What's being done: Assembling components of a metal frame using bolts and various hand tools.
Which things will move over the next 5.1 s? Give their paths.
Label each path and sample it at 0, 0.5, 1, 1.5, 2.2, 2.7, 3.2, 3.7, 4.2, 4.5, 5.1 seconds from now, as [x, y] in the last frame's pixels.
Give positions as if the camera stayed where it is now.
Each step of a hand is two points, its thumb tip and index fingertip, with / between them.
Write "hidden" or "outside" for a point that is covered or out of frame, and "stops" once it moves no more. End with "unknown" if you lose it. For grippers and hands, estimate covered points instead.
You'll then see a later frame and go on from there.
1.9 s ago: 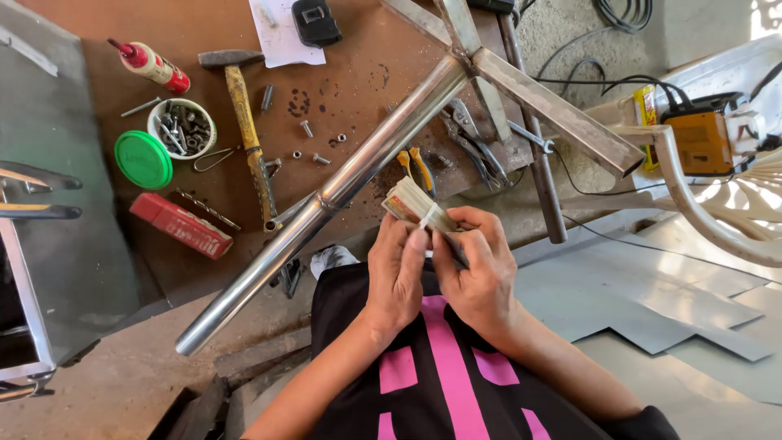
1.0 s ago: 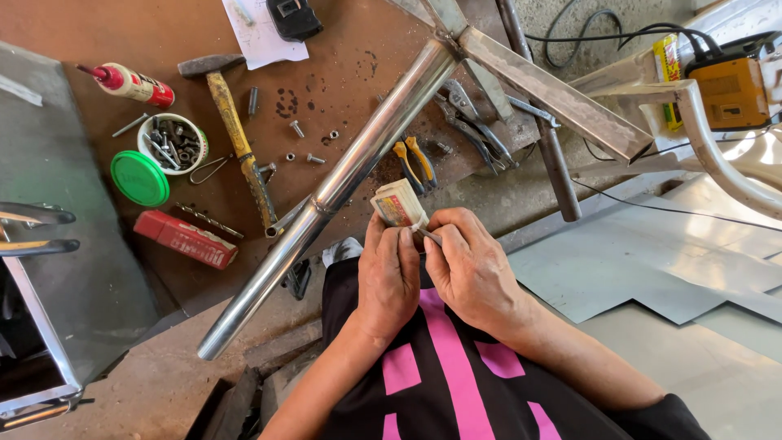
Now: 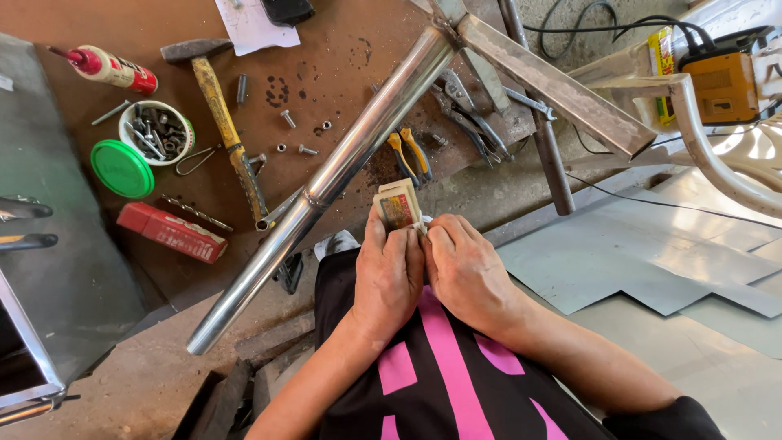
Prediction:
small labelled plastic box with white band: [396, 211] [392, 218] [367, 230] [366, 228] [338, 244] [256, 286] [217, 318] [217, 292] [245, 261] [226, 275] [265, 282]
small hinged plastic tap case: [402, 194] [393, 202] [370, 214] [369, 218] [331, 236] [254, 281] [216, 313] [214, 290] [247, 260] [231, 272] [272, 280]
small grey metal plate: [429, 236] [432, 239] [414, 248] [406, 249] hidden hidden [237, 205] [188, 179] stops
left hand: [415, 234]/[412, 229] [397, 221]/[380, 233] [384, 220]/[371, 205] [381, 215]/[370, 214] [345, 232]/[339, 227] [241, 274]/[252, 266] [151, 323]/[197, 293] [163, 280]/[200, 266] [197, 255]/[235, 245] [187, 257]/[227, 241] [227, 249]/[248, 235]
right hand: [429, 246]/[431, 240] [430, 244]/[427, 235] [411, 262]/[407, 231] [398, 261]/[400, 240] [365, 262]/[364, 248] [297, 287]/[297, 271] [197, 223]/[203, 217] [185, 291]/[217, 271] [217, 251]/[241, 244] [251, 316]/[195, 251] [271, 320]/[227, 267]

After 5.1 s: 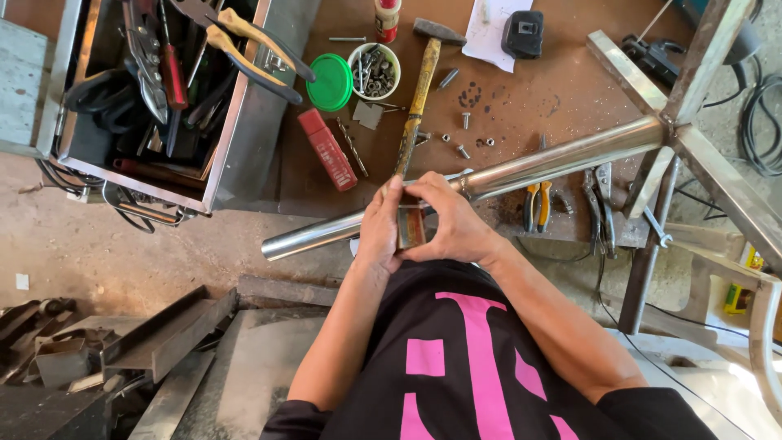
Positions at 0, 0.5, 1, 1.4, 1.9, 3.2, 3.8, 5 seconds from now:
small labelled plastic box with white band: [403, 224] [349, 198] [301, 181] [300, 164] [301, 171] stops
small hinged plastic tap case: [415, 225] [386, 207] [379, 200] [389, 176] [370, 182] [439, 177] [458, 172] [449, 188]
left hand: [393, 181]/[407, 180] [360, 180]/[350, 179] [277, 157]/[291, 171] [300, 142]/[284, 146] [374, 194]/[364, 155] [418, 159]/[446, 146] [435, 161]/[460, 148] [428, 174]/[452, 161]
right hand: [406, 254]/[401, 192] [379, 224]/[388, 214] [391, 214]/[386, 215] [389, 196]/[397, 182] [381, 206]/[382, 185] [454, 238]/[471, 215] [485, 182]/[482, 189] [445, 200]/[456, 154]

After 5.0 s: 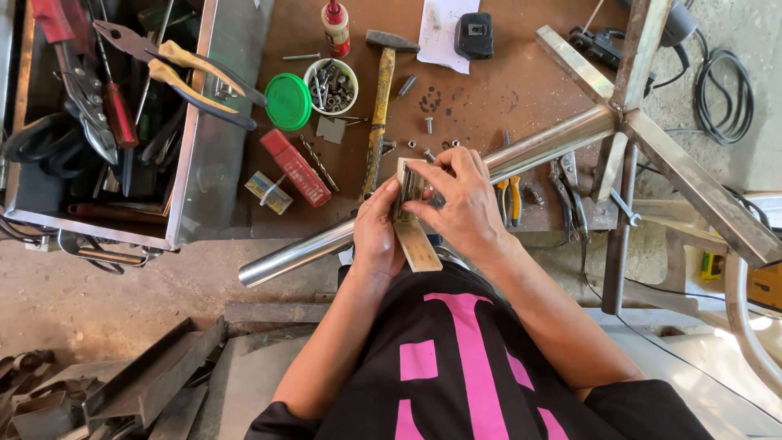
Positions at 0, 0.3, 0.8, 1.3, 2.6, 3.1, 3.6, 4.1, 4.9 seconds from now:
small hinged plastic tap case: [413, 196] [414, 198] [415, 203] [414, 207] [266, 188] [269, 172] stops
steel threading tap: hidden hidden hidden hidden [520, 202] [552, 230] [549, 237] [547, 242] [565, 228]
small steel hex nut: hidden hidden hidden hidden hidden hidden hidden [506, 227] [533, 216]
left hand: [391, 184]/[413, 168] [394, 187]/[416, 177] [397, 196]/[415, 185] [396, 197]/[415, 187] [265, 182]/[253, 178] [245, 177]/[237, 187] [452, 221]/[442, 203] [501, 229]/[509, 220] [530, 224]/[538, 209]
right hand: [410, 208]/[413, 162] [411, 212]/[415, 176] [413, 220]/[414, 176] [411, 229]/[411, 179] [543, 210]/[541, 206] [571, 242]/[569, 240] [564, 252]/[558, 242] [561, 259]/[561, 249] [581, 245]/[588, 234]

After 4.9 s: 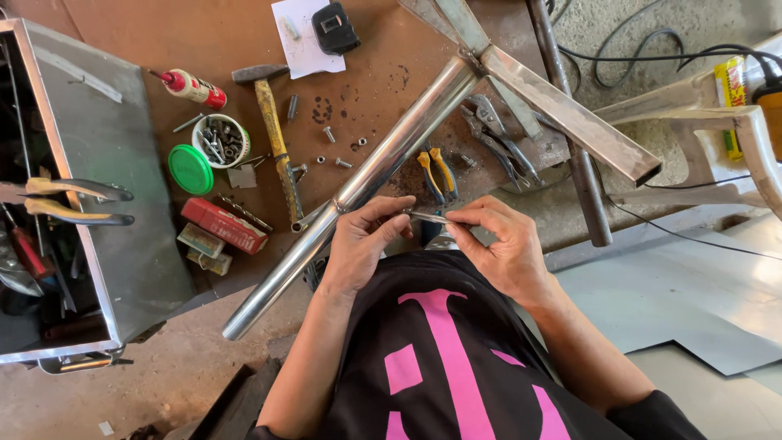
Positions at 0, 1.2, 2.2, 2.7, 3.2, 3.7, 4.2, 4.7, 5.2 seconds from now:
steel threading tap: [429, 218] [423, 224] [426, 228] [431, 233] [434, 227] [411, 231] [404, 235] [388, 237] [394, 233]
small steel hex nut: [406, 211] [405, 214] [404, 215] [404, 219] [411, 218] [389, 227] [382, 228] hidden hidden
left hand: [404, 221]/[411, 201] [401, 227]/[406, 205] [395, 223]/[406, 205] [395, 224]/[410, 216] [405, 227]/[415, 213] [382, 235]/[392, 220] [378, 237]/[388, 222] [370, 228]/[373, 224] [369, 233]/[377, 218]
right hand: [452, 228]/[453, 216] [440, 235]/[432, 236] [438, 244]/[432, 238] [440, 243]/[446, 232] [444, 244]/[447, 231] [425, 235]/[424, 239] [419, 236]/[419, 238] [400, 243]/[405, 232] [406, 228]/[403, 248]

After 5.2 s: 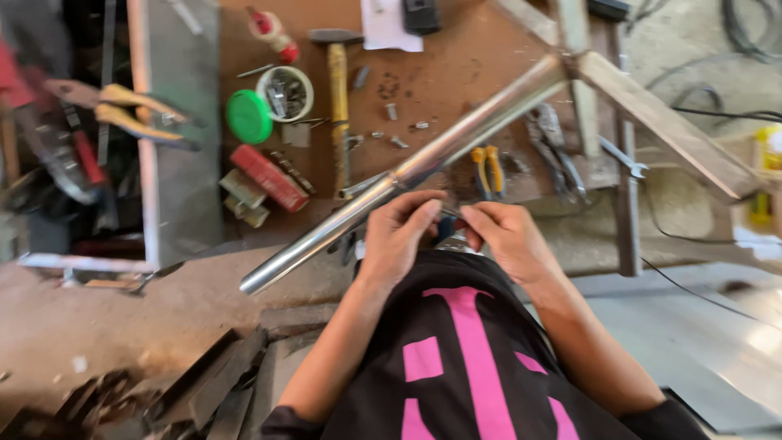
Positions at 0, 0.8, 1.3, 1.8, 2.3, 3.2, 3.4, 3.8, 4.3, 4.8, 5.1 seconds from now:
steel threading tap: [452, 213] [448, 230] [440, 227] [451, 230] [450, 231] [444, 232] [450, 228] [450, 230] [455, 246] [456, 245] [458, 230]
left hand: [434, 205]/[441, 194] [426, 230]/[434, 219] [421, 233]/[428, 219] [432, 239]/[436, 221] [437, 225]/[434, 231] [430, 227]/[424, 234] [433, 215]/[425, 234] [436, 212]/[429, 231] [447, 239]/[436, 241] [450, 235]/[443, 238] [444, 218]/[439, 233]
right hand: [467, 209]/[457, 229] [456, 233]/[451, 244] [450, 235]/[449, 235] [449, 240]/[448, 226] [448, 238]/[455, 232] [443, 240]/[449, 241] [450, 239]/[461, 233] [451, 238]/[462, 235] [464, 239]/[473, 263] [465, 243]/[476, 271] [461, 239]/[475, 242]

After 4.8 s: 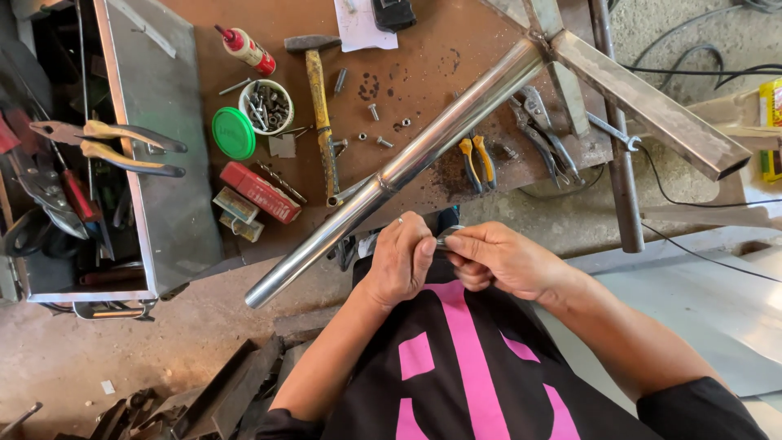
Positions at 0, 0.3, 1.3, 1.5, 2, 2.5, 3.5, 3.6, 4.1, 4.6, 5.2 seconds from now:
steel threading tap: [445, 243] [442, 229] [441, 243] [441, 234] [452, 211] [456, 210] [464, 214] [464, 213] [466, 208] [460, 207] [478, 211]
small steel hex nut: hidden hidden hidden hidden [442, 198] [452, 204] hidden hidden hidden hidden [464, 203]
left hand: [433, 236]/[428, 239] [428, 218]/[426, 233] [429, 230]/[428, 237] [426, 220]/[427, 227] [445, 227]/[459, 205] [443, 217]/[444, 195] [461, 231]/[446, 220] [458, 229]/[445, 217] [444, 236]/[452, 205] [452, 231]/[450, 209] [468, 222]/[461, 191]
right hand: [453, 240]/[467, 267] [446, 238]/[461, 239] [448, 239]/[456, 264] [446, 240]/[463, 245] [466, 203]/[450, 228] [451, 218]/[458, 193] [470, 193]/[487, 210] [469, 195]/[484, 210] [472, 193]/[475, 212] [471, 191]/[474, 211] [460, 219]/[452, 203]

